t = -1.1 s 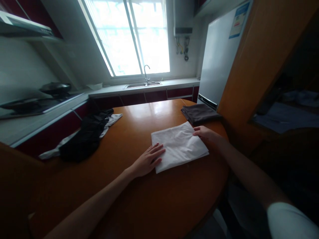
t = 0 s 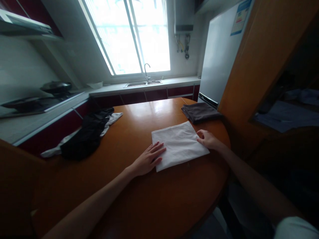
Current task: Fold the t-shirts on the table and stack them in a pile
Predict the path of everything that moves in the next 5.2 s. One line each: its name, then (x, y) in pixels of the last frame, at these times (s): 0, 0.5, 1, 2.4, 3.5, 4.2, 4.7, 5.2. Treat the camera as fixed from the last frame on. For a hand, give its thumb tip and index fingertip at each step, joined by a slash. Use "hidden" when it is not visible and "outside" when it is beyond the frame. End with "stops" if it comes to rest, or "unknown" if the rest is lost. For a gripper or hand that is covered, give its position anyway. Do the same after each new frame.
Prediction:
white t-shirt: (180, 145) (179, 145) (178, 146) (178, 147) (177, 140) (177, 140) (177, 140) (178, 137)
left hand: (161, 158)/(167, 149) (163, 160)/(168, 150) (164, 136)/(166, 129) (172, 138)/(172, 131) (191, 161)/(195, 149) (192, 169)/(197, 155) (192, 170)/(198, 155) (182, 146)/(186, 144)
right hand: (197, 139)/(197, 135) (179, 131)/(180, 123) (180, 129)/(182, 123) (177, 131)/(177, 125) (186, 122)/(183, 117) (194, 126)/(195, 128) (191, 133)/(196, 134) unknown

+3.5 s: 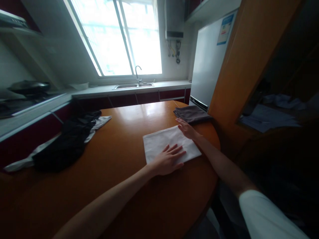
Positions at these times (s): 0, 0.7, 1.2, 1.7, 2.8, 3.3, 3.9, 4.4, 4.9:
white t-shirt: (169, 143) (170, 143) (170, 144) (170, 141) (206, 103) (194, 107) (192, 113) (192, 113) (190, 113)
left hand: (184, 164)/(187, 152) (185, 173)/(190, 157) (185, 173)/(190, 157) (175, 149)/(179, 147) (189, 115)/(186, 111) (182, 112)/(178, 108) (181, 114)/(178, 109) stops
right hand: (178, 125)/(175, 120) (186, 129)/(187, 131) (183, 136)/(188, 136) unknown

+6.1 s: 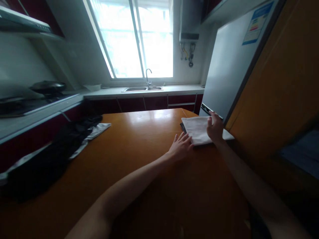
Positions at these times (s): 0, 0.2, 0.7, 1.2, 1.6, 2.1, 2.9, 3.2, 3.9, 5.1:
black Nike t-shirt: (47, 159) (47, 159) (47, 159) (47, 159) (47, 159) (47, 159) (40, 168) (61, 161) (61, 167) (131, 170)
left hand: (193, 145)/(192, 137) (168, 147)/(168, 141) (136, 163)/(137, 154) stops
right hand: (208, 118)/(207, 113) (184, 132)/(180, 128) (149, 154)/(148, 148) (152, 157)/(152, 151) (152, 157)/(151, 152) (152, 157)/(152, 152) (152, 157)/(152, 152) (153, 157)/(153, 151) (153, 157)/(153, 152) (160, 151)/(162, 150)

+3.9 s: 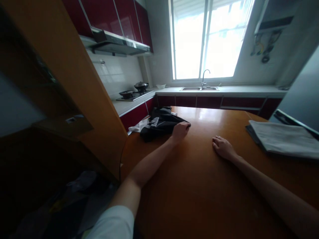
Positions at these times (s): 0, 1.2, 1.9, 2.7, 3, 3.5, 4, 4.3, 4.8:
black Nike t-shirt: (162, 127) (196, 146) (193, 145) (191, 146) (189, 145) (189, 141) (196, 136) (195, 136) (200, 138)
left hand: (188, 127)/(190, 125) (189, 137)/(186, 137) (184, 145)/(178, 144) (179, 134)/(182, 134) (178, 138)/(182, 135) (177, 133)/(178, 130) (182, 130)/(183, 127) (181, 134)/(183, 130) (184, 136)/(185, 132)
right hand: (213, 143)/(212, 139) (222, 140)/(223, 140) (216, 144)/(214, 139) (204, 152)/(209, 149) (203, 151)/(206, 144) (215, 139)/(214, 138) (218, 137)/(218, 135) (206, 147)/(202, 143) (221, 156)/(217, 158)

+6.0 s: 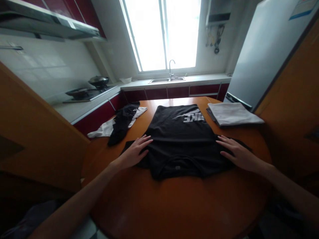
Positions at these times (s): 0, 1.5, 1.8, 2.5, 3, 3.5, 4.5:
black Nike t-shirt: (179, 138) (178, 147) (177, 148) (178, 145) (177, 140) stops
left hand: (149, 151)/(154, 140) (158, 110)/(158, 111) (154, 109)/(154, 105) (159, 113)/(158, 110) (162, 110)/(161, 107) (160, 151)/(164, 140) (146, 143)/(146, 137)
right hand: (221, 154)/(214, 143) (196, 109)/(198, 109) unknown

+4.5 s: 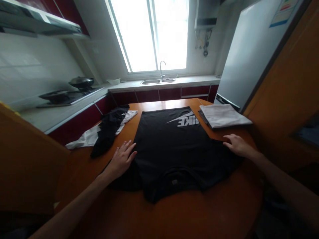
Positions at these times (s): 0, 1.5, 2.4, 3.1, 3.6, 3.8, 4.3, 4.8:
left hand: (136, 152)/(136, 145) (150, 156)/(153, 150) (157, 176)/(164, 160) (125, 139)/(126, 137) (142, 152)/(145, 149) (156, 192)/(158, 189) (131, 202)/(137, 184) (120, 192)/(123, 192)
right hand: (223, 143)/(221, 140) (221, 142)/(222, 142) (212, 160)/(210, 146) (196, 144)/(194, 135) (175, 161)/(170, 152) (179, 153)/(173, 149) (176, 164)/(171, 164) (175, 184)/(167, 188)

